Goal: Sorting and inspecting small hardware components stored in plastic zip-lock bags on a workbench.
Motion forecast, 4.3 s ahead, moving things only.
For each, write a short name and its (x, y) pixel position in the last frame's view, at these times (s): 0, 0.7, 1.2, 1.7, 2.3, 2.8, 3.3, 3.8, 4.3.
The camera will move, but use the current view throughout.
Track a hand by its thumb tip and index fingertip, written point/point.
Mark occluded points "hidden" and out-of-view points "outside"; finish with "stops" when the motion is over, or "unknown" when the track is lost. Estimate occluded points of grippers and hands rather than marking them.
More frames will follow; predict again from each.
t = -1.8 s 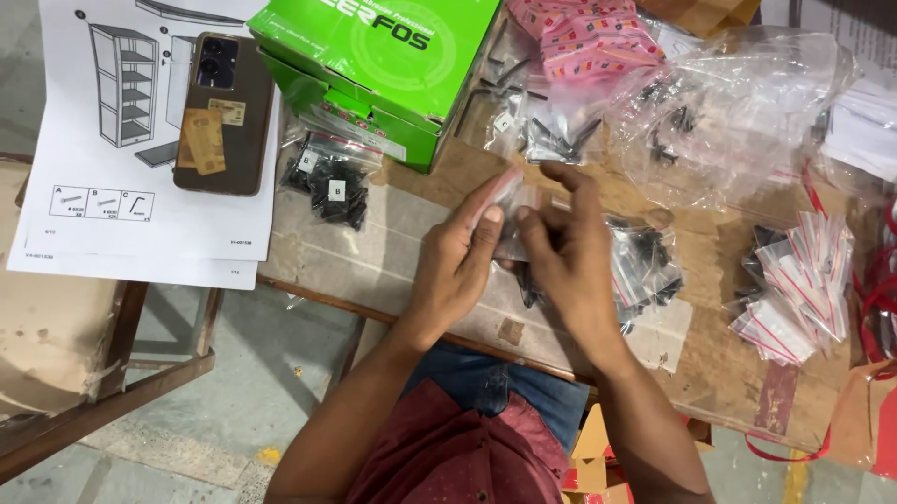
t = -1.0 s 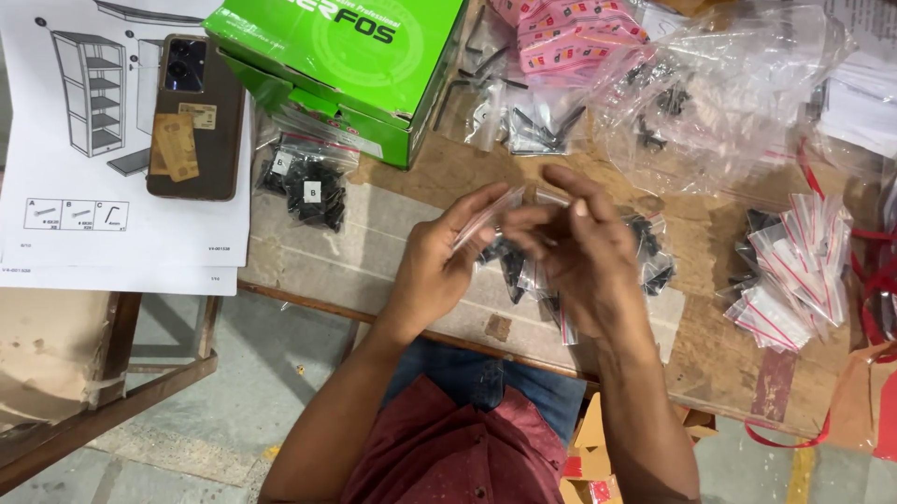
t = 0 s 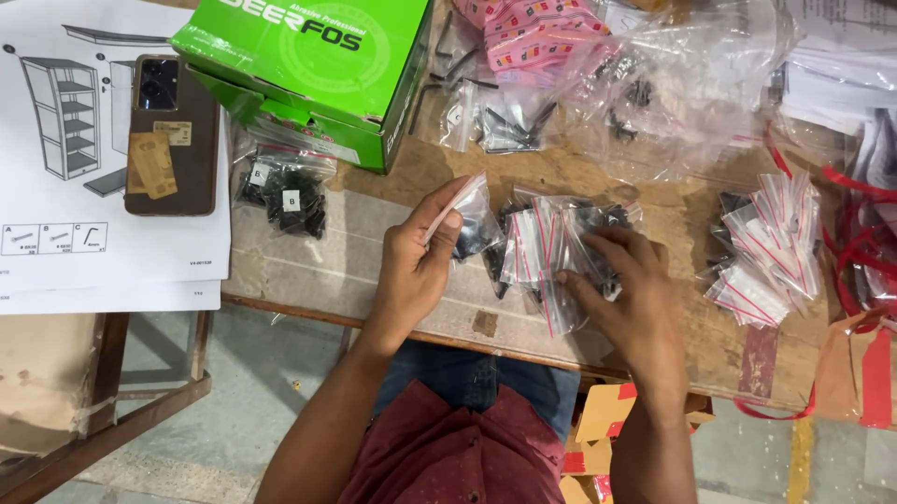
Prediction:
bunch of zip-lock bags of black screws: (467, 217) (468, 217) (442, 206) (436, 206) (443, 206) (453, 216) (453, 210) (466, 218) (464, 219)
zip-lock bag of black screws: (584, 241) (617, 209) (551, 217) (479, 233) (473, 240) (486, 247) (490, 232) hidden hidden
left hand: (461, 214)/(468, 179) (457, 211)/(468, 178) (432, 203)/(445, 165) (436, 205)/(441, 171) (427, 205)/(443, 180) (442, 206)/(444, 171) (445, 208)/(448, 174) (450, 223)/(448, 177) (455, 218)/(450, 181)
right hand: (565, 276)/(588, 237) (665, 205)/(664, 221) (608, 208)/(608, 225) (501, 239)/(509, 247) (497, 230)/(491, 239) (517, 232)/(509, 242) (511, 232)/(536, 220) (531, 293)/(537, 286) (608, 251)/(610, 244)

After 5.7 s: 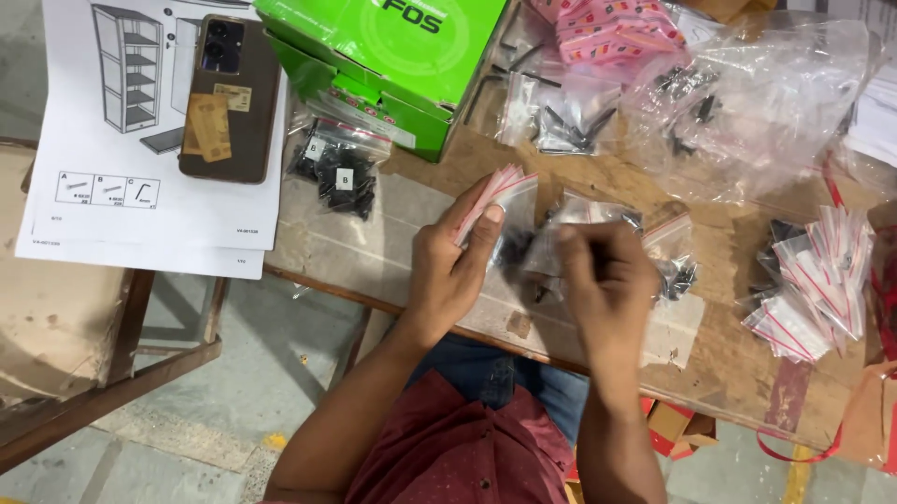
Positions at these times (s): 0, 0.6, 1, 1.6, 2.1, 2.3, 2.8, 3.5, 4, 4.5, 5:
zip-lock bag of black screws: hidden hidden (613, 256) (635, 293) (520, 263) hidden hidden hidden hidden hidden hidden
zip-lock bag of black screws: hidden hidden hidden hidden hidden hidden (603, 244) (559, 261) hidden hidden hidden
zip-lock bag of black screws: hidden hidden hidden hidden hidden hidden hidden hidden hidden (590, 252) (623, 229)
left hand: (499, 209)/(495, 173) (530, 247)/(507, 173) (501, 216)/(497, 179) (501, 212)/(499, 178) (506, 216)/(504, 178) (527, 241)/(510, 177) (494, 212)/(497, 179) (496, 212)/(499, 179) (540, 264)/(511, 174) (477, 202)/(471, 166) (483, 205)/(480, 172)
right hand: (566, 234)/(570, 244) (542, 231)/(543, 189) (597, 298)/(636, 260) (661, 288)/(661, 290) (542, 235)/(536, 242) (555, 225)/(535, 215) (587, 264)/(613, 235) (582, 247)/(582, 239) (555, 228)/(541, 202) (565, 285)/(607, 241) (657, 232)/(641, 225)

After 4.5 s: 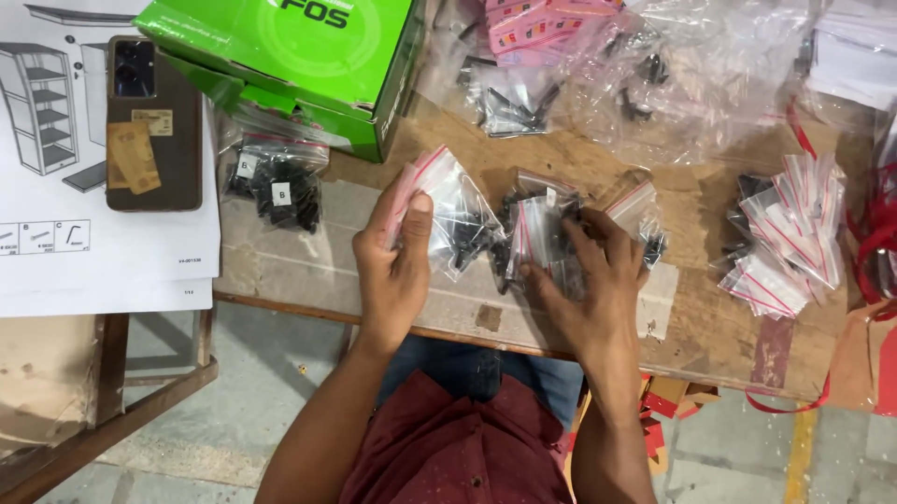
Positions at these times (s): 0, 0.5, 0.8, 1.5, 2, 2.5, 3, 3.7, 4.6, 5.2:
zip-lock bag of black screws: (554, 235) (581, 209) hidden hidden hidden hidden hidden hidden hidden hidden
zip-lock bag of black screws: hidden hidden hidden (551, 238) (545, 240) (594, 211) hidden hidden hidden hidden
zip-lock bag of black screws: hidden hidden hidden hidden hidden (526, 241) (527, 240) (527, 239) (470, 240) hidden
left hand: (424, 200)/(417, 163) (432, 202)/(429, 167) (439, 209)/(443, 163) (442, 203)/(438, 168) (442, 203)/(440, 168) (445, 206)/(446, 167) (459, 218)/(454, 168) (420, 198)/(427, 169) (439, 204)/(431, 169) (459, 231)/(458, 170)
right hand: (533, 272)/(570, 223) (615, 209)/(599, 203) (481, 226)/(472, 206) (513, 282)/(551, 225) (526, 277)/(545, 232) (619, 221)/(616, 221) (505, 220)/(489, 201) (508, 284)/(547, 211) (483, 219)/(492, 196) (485, 193)/(491, 158)

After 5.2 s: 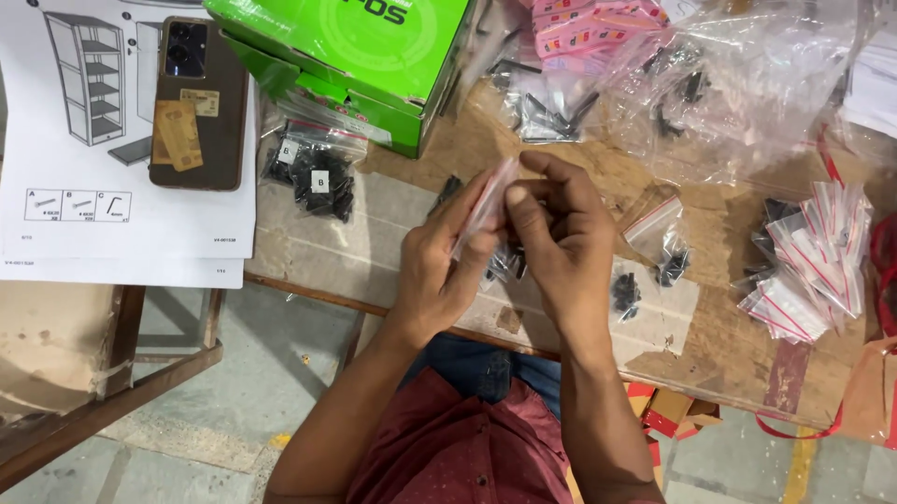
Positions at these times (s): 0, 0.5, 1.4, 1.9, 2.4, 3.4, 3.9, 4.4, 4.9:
bunch of zip-lock bags of black screws: (489, 217) (494, 215) (489, 212) (477, 216) (498, 218) (488, 233) (493, 229) (513, 223) (506, 221)
zip-lock bag of black screws: hidden (555, 238) (578, 258) (488, 223) hidden hidden hidden hidden hidden
zip-lock bag of black screws: (579, 200) (579, 200) (579, 200) (579, 200) (574, 208) (505, 237) hidden hidden hidden
zip-lock bag of black screws: (659, 239) (659, 239) (659, 239) (659, 239) (659, 239) (659, 239) (659, 239) (668, 236) (616, 191)
left hand: (491, 229)/(492, 169) (469, 200)/(471, 160) (467, 203)/(466, 168) (507, 234)/(478, 162) (477, 209)/(466, 169) (470, 228)/(478, 171) (506, 237)/(489, 166) (495, 213)/(486, 169) (489, 213)/(479, 169)
right hand: (517, 193)/(525, 158) (626, 227)/(630, 214) (601, 218)/(600, 212) (496, 184)/(514, 181) (593, 205)/(596, 173) (510, 212)/(508, 178) (502, 207)/(506, 166) (629, 255)/(655, 237) (657, 215)/(666, 213)

